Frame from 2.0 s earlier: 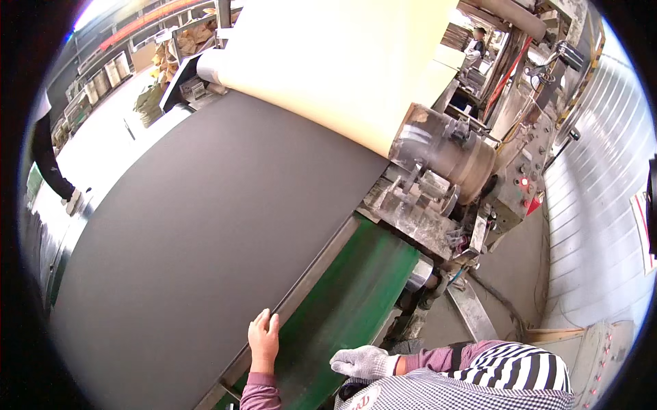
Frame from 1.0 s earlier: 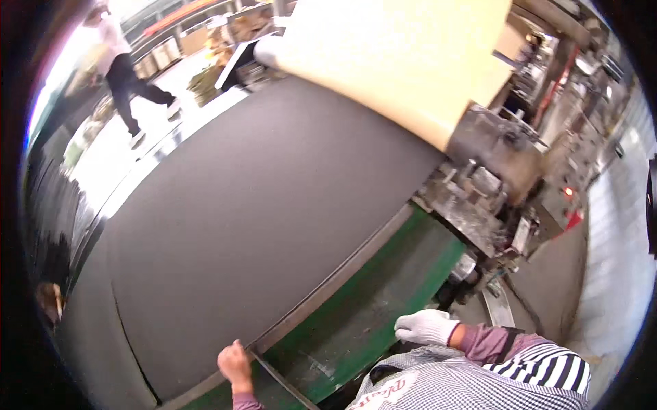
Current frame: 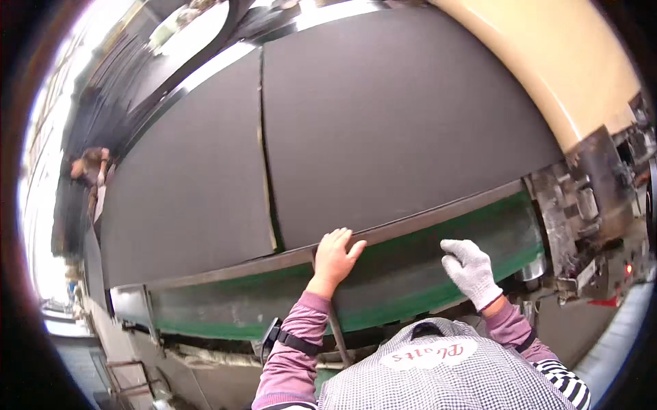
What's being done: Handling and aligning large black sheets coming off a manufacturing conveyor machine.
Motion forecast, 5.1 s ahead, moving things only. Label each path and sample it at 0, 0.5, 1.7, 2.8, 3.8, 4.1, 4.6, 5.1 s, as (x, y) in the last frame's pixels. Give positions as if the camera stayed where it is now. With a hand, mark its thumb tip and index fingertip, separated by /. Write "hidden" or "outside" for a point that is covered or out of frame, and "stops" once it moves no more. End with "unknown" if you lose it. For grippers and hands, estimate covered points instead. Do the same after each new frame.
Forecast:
large black sheet: (400, 118) (430, 103) (430, 103) hidden hidden hidden hidden hidden
large black sheet: (180, 179) (236, 152) (440, 93) (303, 129) (415, 125) (419, 114) (456, 100) (456, 100)
large black sheet: hidden hidden hidden (213, 162) (213, 162) (213, 162) (257, 147) (300, 137)
left hand: (358, 243)/(348, 236) (306, 242)/(285, 222) (339, 238)/(329, 232) (328, 237)/(320, 235) (311, 243)/(305, 236) (384, 241)/(372, 230) (228, 255)/(214, 253) (242, 256)/(238, 253)
right hand: (446, 259)/(444, 246) (370, 215)/(370, 197) (510, 180)/(508, 173) (369, 303)/(345, 301) unknown

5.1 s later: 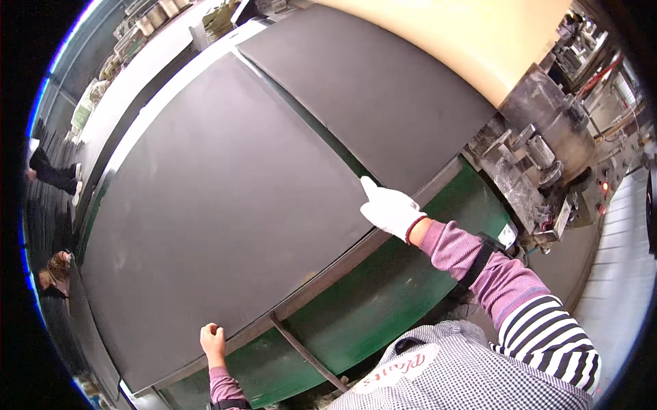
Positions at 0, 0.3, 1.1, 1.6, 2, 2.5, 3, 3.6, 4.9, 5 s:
large black sheet: (210, 210) (244, 185) (341, 108) (313, 110) (305, 116) (312, 122) (329, 136) (334, 129) (334, 129) hidden
large black sheet: hidden hidden hidden hidden hidden hidden (151, 345) (151, 345) (308, 121) (324, 121)
left hand: (218, 329)/(214, 327) (248, 313)/(241, 305) (326, 263)/(317, 250) (241, 292)/(235, 291) (281, 278)/(275, 278) (275, 289)/(271, 291) (260, 298)/(258, 303) (256, 297)/(247, 294) (292, 287)/(287, 284) (313, 272)/(305, 270)
right hand: (369, 206)/(367, 184) (396, 175)/(399, 168) (444, 135)/(441, 134) outside unknown

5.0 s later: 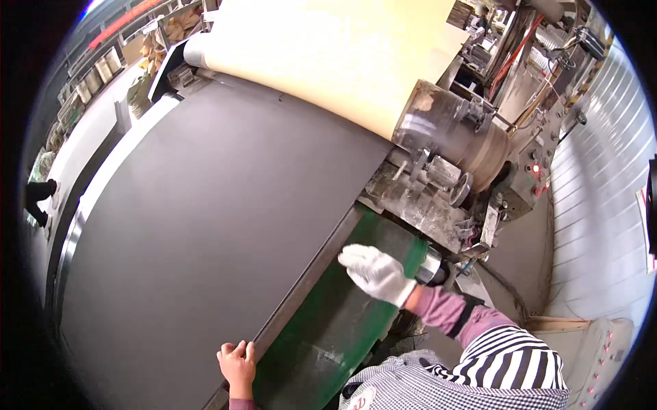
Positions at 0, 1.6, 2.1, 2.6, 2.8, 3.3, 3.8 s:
large black sheet: (200, 225) (204, 354) (204, 236) (227, 201) stops
large black sheet with torn edge: hidden hidden hidden (121, 343) (128, 330) (147, 305) (203, 233)
right hand: (350, 269)/(345, 258) (387, 346)/(379, 339) (312, 343)/(300, 339) (232, 323)/(224, 303) (239, 320)/(230, 301) (273, 247)/(275, 245) (318, 228)/(320, 222)

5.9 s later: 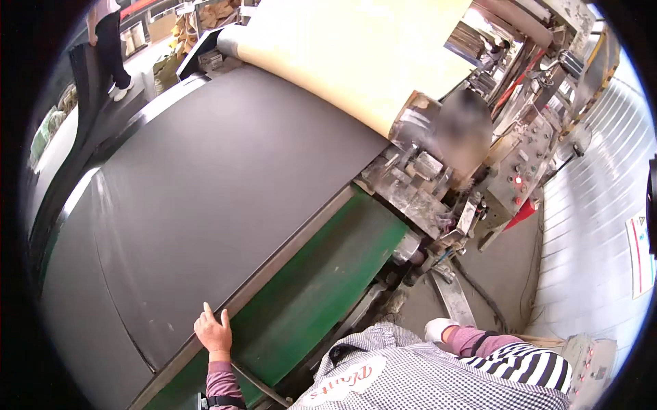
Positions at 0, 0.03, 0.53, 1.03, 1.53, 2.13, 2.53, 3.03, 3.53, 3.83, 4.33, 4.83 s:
large black sheet with torn edge: (231, 184) (229, 186) (202, 197) (192, 170) (192, 170) hidden hidden hidden hidden hidden hidden hidden
large black sheet: (82, 313) (82, 313) (82, 313) (112, 266) (118, 288) (186, 203) (221, 172) (226, 166) (196, 196) (204, 194) (201, 200) (192, 181)
large black sheet: hidden hidden hidden hidden hidden hidden hidden hidden hidden (75, 329) (75, 329) (104, 287)
left hand: (220, 313)/(199, 304) (226, 310)/(205, 300) (263, 274)/(254, 268) (155, 354)/(161, 364) (161, 361)/(166, 372) (211, 330)/(201, 334) (244, 294)/(226, 284) (212, 310)/(196, 296) (187, 325)/(183, 329) (182, 327)/(183, 340) (247, 282)/(242, 287) (161, 356)/(164, 362)
right hand: (429, 339)/(430, 337) (429, 336)/(431, 334) (298, 274)/(287, 264) (246, 261)/(246, 257) (322, 195)/(318, 194) (343, 177)/(341, 166) (345, 282)/(337, 269) (420, 335)/(419, 334) (431, 346)/(431, 345) (436, 343)/(437, 341) (387, 302)/(389, 299) (217, 287)/(214, 275)

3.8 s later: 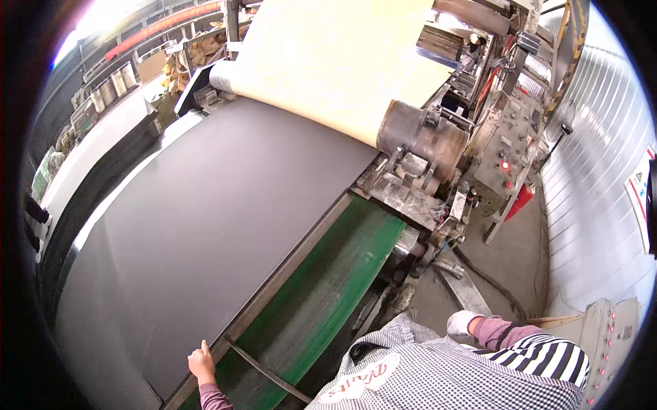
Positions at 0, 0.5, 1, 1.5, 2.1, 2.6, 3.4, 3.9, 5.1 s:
large black sheet: (216, 215) (215, 217) (208, 196) (208, 196) (208, 196) hidden hidden hidden hidden
large black sheet: (92, 343) (92, 343) (124, 300) (129, 312) (206, 208) (231, 193) (219, 217) (232, 209) (301, 143)
large black sheet: hidden hidden hidden hidden hidden hidden (104, 291) (104, 291) (123, 301)
left hand: (202, 342)/(203, 355) (261, 291)/(257, 296) (182, 370)/(185, 376) (180, 374)/(182, 382) (205, 361)/(201, 354) (255, 303)/(249, 302) (219, 337)/(214, 338) (206, 350)/(199, 350) (191, 361)/(192, 366)
right hand: (450, 332)/(452, 331) (394, 295)/(396, 293) (233, 296)/(230, 287) (293, 236)/(288, 231) (327, 198)/(327, 196) (324, 243)/(318, 234) outside outside (235, 299)/(230, 289)

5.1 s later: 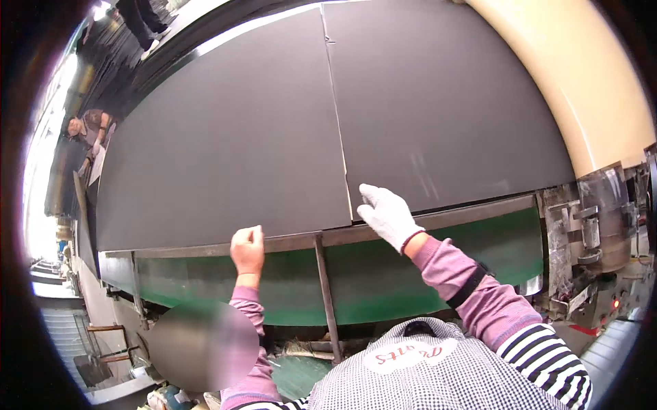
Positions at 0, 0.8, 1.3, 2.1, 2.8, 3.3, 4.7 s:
large black sheet: (221, 138) (361, 93) (436, 94) (421, 93) (354, 96) (390, 104) (504, 103)
large black sheet: hidden hidden hidden hidden (105, 188) (105, 188) (287, 112)
left hand: (259, 228)/(257, 231) (267, 229)/(267, 224) (333, 227)/(332, 217) (285, 218)/(264, 202) (381, 214)/(357, 188) (337, 227)/(312, 201) (238, 229)/(231, 230)
right hand: (365, 207)/(365, 191) (487, 180)/(482, 178) (525, 179)/(531, 176) (457, 290)/(453, 283) (474, 322)/(475, 319) (465, 333)/(466, 330) (431, 195)/(433, 188)

